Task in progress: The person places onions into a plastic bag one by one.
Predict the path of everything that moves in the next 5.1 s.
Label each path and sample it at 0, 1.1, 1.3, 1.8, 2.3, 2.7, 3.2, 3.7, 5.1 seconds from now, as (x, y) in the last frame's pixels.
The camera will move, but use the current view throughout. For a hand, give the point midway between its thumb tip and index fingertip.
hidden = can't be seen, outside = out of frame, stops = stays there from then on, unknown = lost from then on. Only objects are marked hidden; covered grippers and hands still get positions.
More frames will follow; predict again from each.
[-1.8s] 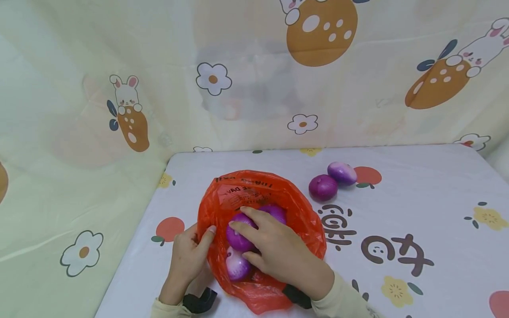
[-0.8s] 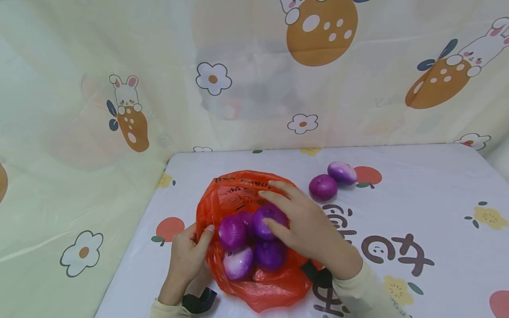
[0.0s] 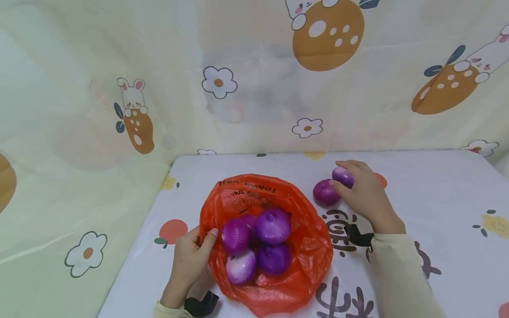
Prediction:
purple and white onion: (344, 178) (345, 177) (346, 177) (350, 175) (348, 172) (347, 168) (337, 165) (326, 166) (274, 195)
right hand: (339, 173) (347, 171) (348, 171) (352, 169) (350, 167) (349, 162) (338, 162) (327, 165) (277, 198)

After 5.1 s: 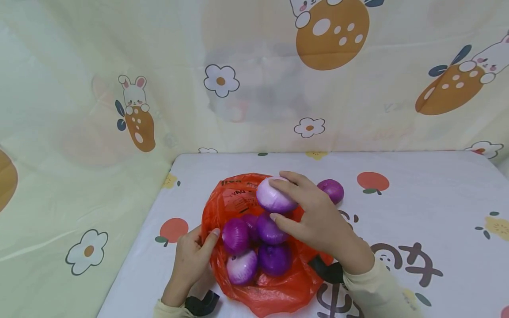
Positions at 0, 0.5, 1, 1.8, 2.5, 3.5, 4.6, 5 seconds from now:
purple and white onion: (276, 195) (262, 207) (257, 212) (250, 209) (242, 203) stops
right hand: (279, 198) (265, 210) (259, 217) (260, 217) (272, 202) (324, 191) (331, 185) (330, 181)

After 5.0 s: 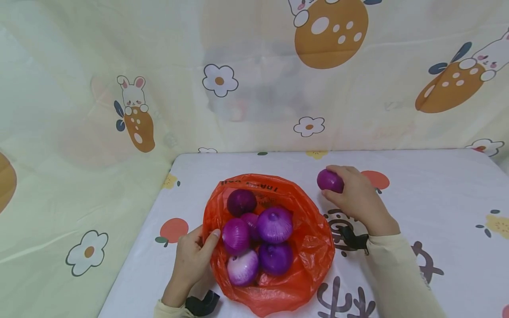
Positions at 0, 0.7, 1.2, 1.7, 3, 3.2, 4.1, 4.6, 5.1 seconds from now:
magenta onion: (331, 181) (328, 175) (327, 175) (323, 176) (305, 186) (302, 187) (279, 203) (269, 211) (250, 201)
right hand: (330, 181) (327, 177) (326, 176) (322, 177) (303, 189) (301, 192) (277, 207) (268, 214) (265, 218)

